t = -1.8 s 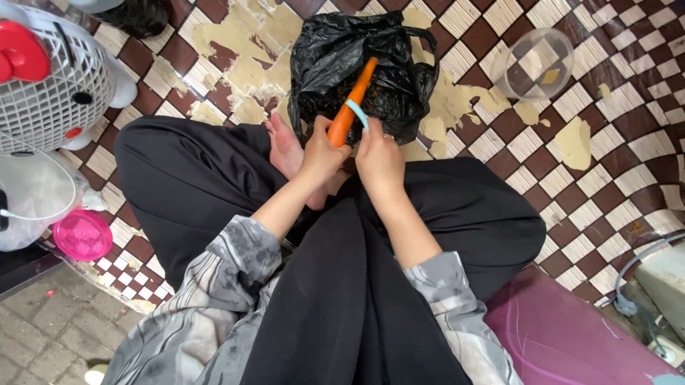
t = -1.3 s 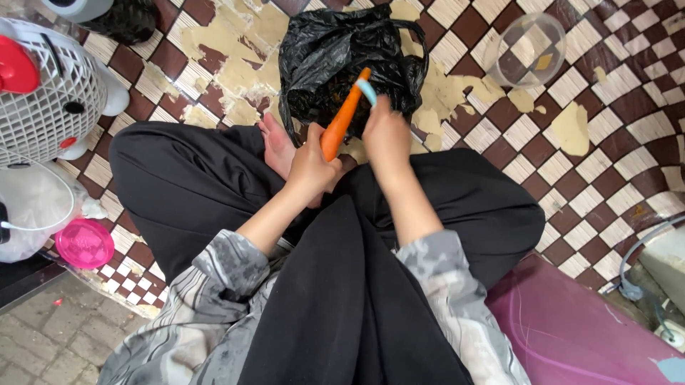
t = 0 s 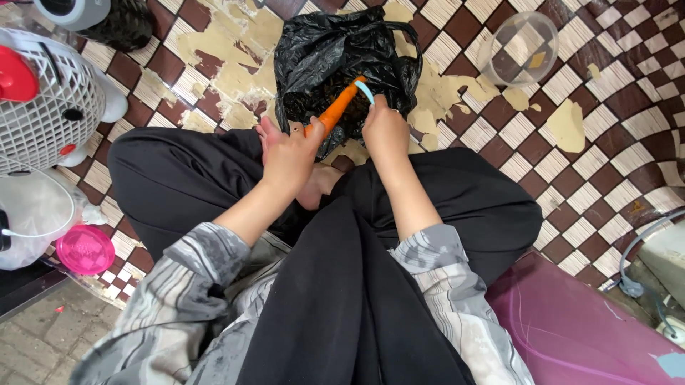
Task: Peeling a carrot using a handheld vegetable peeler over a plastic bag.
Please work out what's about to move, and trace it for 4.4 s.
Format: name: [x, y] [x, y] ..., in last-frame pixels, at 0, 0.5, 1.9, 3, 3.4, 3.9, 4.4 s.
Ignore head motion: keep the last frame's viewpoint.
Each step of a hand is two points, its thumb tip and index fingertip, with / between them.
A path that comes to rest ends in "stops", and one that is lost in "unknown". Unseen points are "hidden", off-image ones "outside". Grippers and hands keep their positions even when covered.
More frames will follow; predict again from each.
light blue vegetable peeler: [366, 92] [368, 93] [370, 93] [365, 90] [358, 94] [335, 116] [349, 103]
left hand: [298, 133]/[312, 115] [299, 131]/[316, 121] [314, 158]/[305, 121] [318, 161]/[313, 133] [313, 157]/[312, 126] [310, 161]/[311, 127] [309, 157]/[309, 122]
right hand: [375, 106]/[377, 104] [373, 110]/[376, 108] [382, 109]/[377, 103] [373, 107]/[376, 101] [365, 113]/[369, 106] [346, 133]/[349, 125] [358, 120]/[362, 115]

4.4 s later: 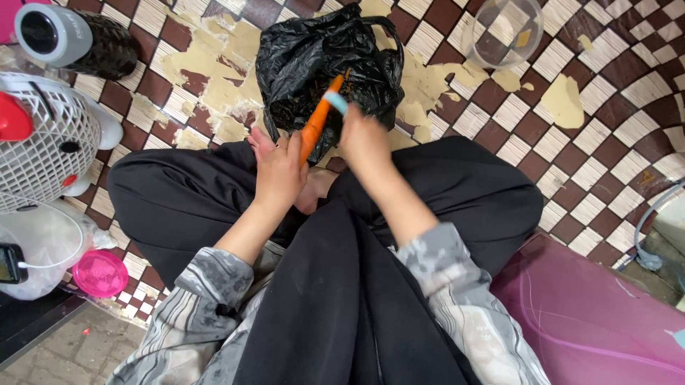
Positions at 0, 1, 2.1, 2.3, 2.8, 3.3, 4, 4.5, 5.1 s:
orange carrot: [319, 117] [320, 110] [325, 97] [326, 95] [325, 97] [332, 99] [332, 102] [326, 98] [323, 100]
light blue vegetable peeler: [337, 103] [344, 87] [337, 100] [327, 119] [332, 117] [347, 95] [348, 94] [328, 118] [334, 101]
left hand: [302, 161]/[298, 126] [299, 147]/[299, 117] [315, 141]/[304, 121] [317, 140]/[304, 116] [321, 137]/[307, 119] [331, 142]/[322, 128] [327, 145]/[316, 128] [321, 140]/[311, 126] [320, 144]/[310, 128]
right hand: [348, 119]/[352, 113] [355, 102]/[357, 96] [348, 119]/[351, 110] [339, 138]/[342, 131] [344, 137]/[346, 130] [356, 115]/[359, 107] [355, 114]/[361, 105] [339, 138]/[343, 128] [347, 118]/[349, 109]

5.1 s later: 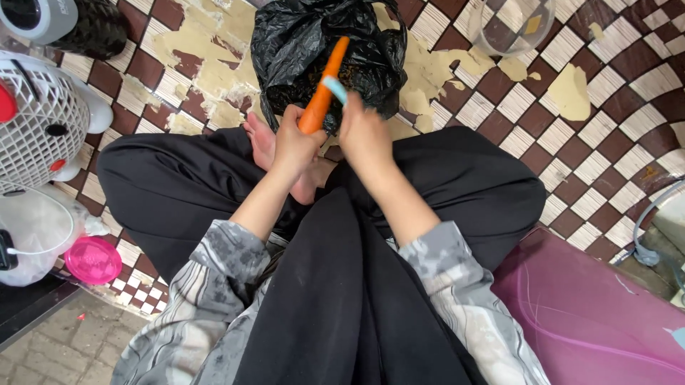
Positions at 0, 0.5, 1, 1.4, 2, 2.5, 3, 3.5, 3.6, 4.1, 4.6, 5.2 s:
orange carrot: [324, 89] [319, 98] [317, 101] [322, 104] [325, 98] [321, 102] [323, 84] [329, 79] [327, 69] [328, 72] [332, 84] [321, 77]
light blue vegetable peeler: [336, 90] [332, 99] [335, 85] [344, 80] [346, 85] [356, 82] [345, 80] [338, 79] [323, 103] [339, 91] [338, 87] [342, 100]
left hand: [321, 134]/[310, 117] [315, 138]/[306, 123] [317, 137]/[310, 127] [319, 142]/[311, 131] [328, 141]/[311, 122] [311, 154]/[303, 118] [298, 132]/[300, 109] [306, 107]/[305, 109] [300, 105]/[302, 108] [302, 102]/[303, 106] [298, 108]/[308, 111] [289, 123]/[292, 108]
right hand: [349, 108]/[351, 99] [342, 116]/[345, 107] [345, 106]/[349, 96] [352, 99]/[357, 91] [356, 101]/[355, 93] [367, 97]/[364, 90] [355, 99]/[358, 90] [350, 95]/[354, 86] [339, 121]/[340, 111] [351, 109]/[358, 96] [349, 103]/[356, 92] [354, 116]/[354, 109]

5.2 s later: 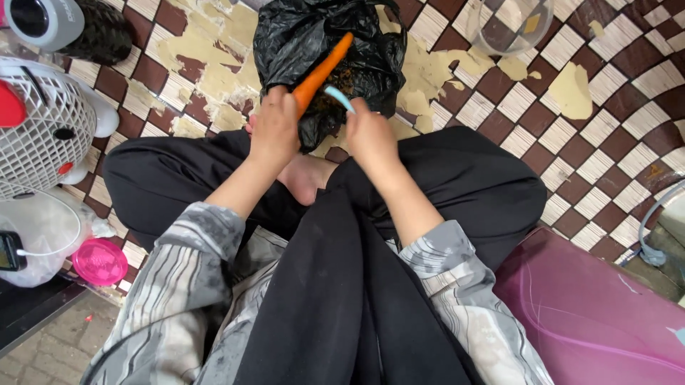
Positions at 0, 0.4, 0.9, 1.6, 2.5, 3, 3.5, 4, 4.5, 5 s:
orange carrot: [318, 76] [316, 97] [339, 94] [312, 86] [328, 128] [337, 114] [323, 95] [337, 92] [352, 105] [378, 110]
light blue vegetable peeler: [339, 98] [364, 82] [365, 83] [363, 85] [370, 61] [374, 44] [354, 64] [365, 87] [388, 68] [419, 58]
left hand: [286, 122]/[289, 107] [322, 128]/[308, 124] [338, 140]/[344, 132] [366, 119]/[345, 99] [331, 143]/[327, 137] [325, 133]/[330, 131] [317, 99]/[323, 109] [327, 99]/[341, 111] [344, 102]/[359, 117] [366, 110]/[383, 126]
right hand: [351, 114]/[352, 107] [373, 96]/[374, 91] [371, 95]/[368, 112] [364, 87]/[362, 107] [361, 83]/[370, 90] [363, 55]/[373, 69] [356, 81]/[361, 84] [369, 107]/[377, 111] [397, 88]/[405, 89] [425, 80]/[437, 83]

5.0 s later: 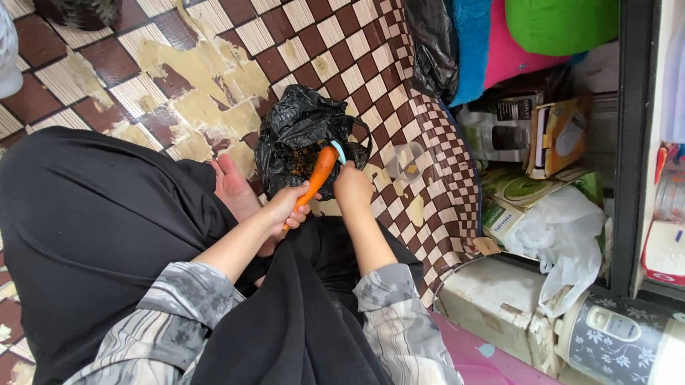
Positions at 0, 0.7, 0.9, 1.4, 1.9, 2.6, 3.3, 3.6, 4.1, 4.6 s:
orange carrot: [314, 183] [330, 187] [327, 186] [328, 189] [330, 192] [334, 196] [329, 189] stops
light blue vegetable peeler: [339, 153] [364, 164] [347, 174] [347, 180] [359, 170] [356, 175] [373, 171] [369, 175] [369, 173] [335, 184]
left hand: [307, 180]/[312, 196] [324, 186]/[332, 200] [320, 184]/[328, 196] [323, 186]/[329, 198] [324, 189]/[328, 201] [327, 192]/[331, 204] [322, 188]/[331, 201] [323, 187]/[328, 196] [324, 188]/[322, 192] [319, 190]/[319, 194]
right hand: [342, 170]/[348, 174] [366, 180]/[372, 185] [355, 192]/[359, 189] [359, 200]/[361, 193] [365, 188]/[369, 190] [350, 178]/[356, 186] [364, 179]/[380, 180] [361, 183]/[375, 184] [367, 184]/[374, 177] [336, 192]/[342, 185]

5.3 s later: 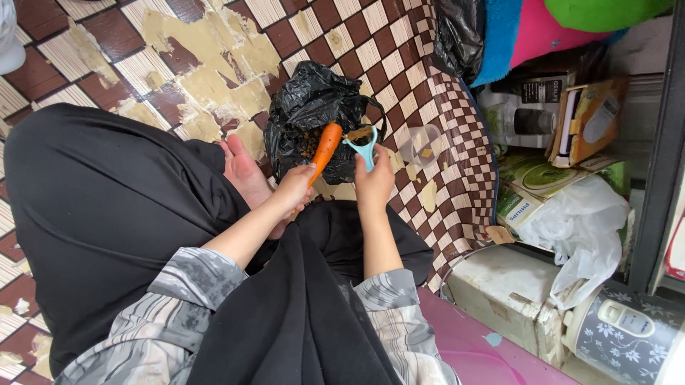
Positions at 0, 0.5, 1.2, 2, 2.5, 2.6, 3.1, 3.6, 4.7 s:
orange carrot: [322, 158] [325, 163] [310, 163] [297, 164] [299, 168] [303, 172] [307, 171] [307, 168] [302, 167]
light blue vegetable peeler: [364, 148] [354, 142] [331, 154] [312, 164] [317, 164] [334, 147] [333, 143] [329, 145] [319, 160]
left hand: [312, 163]/[310, 168] [314, 164]/[316, 172] [303, 159]/[306, 183] [285, 154]/[291, 181] [287, 159]/[292, 186] [293, 165]/[297, 191] [297, 164]/[298, 192] [298, 166]/[299, 191] [293, 159]/[296, 187]
right hand: [358, 157]/[375, 146] [354, 160]/[359, 157] [334, 171]/[336, 169] [316, 181]/[318, 178] [321, 181]/[323, 181] [336, 163]/[338, 164] [339, 163]/[344, 153] [335, 170]/[341, 158] [326, 179]/[331, 173]

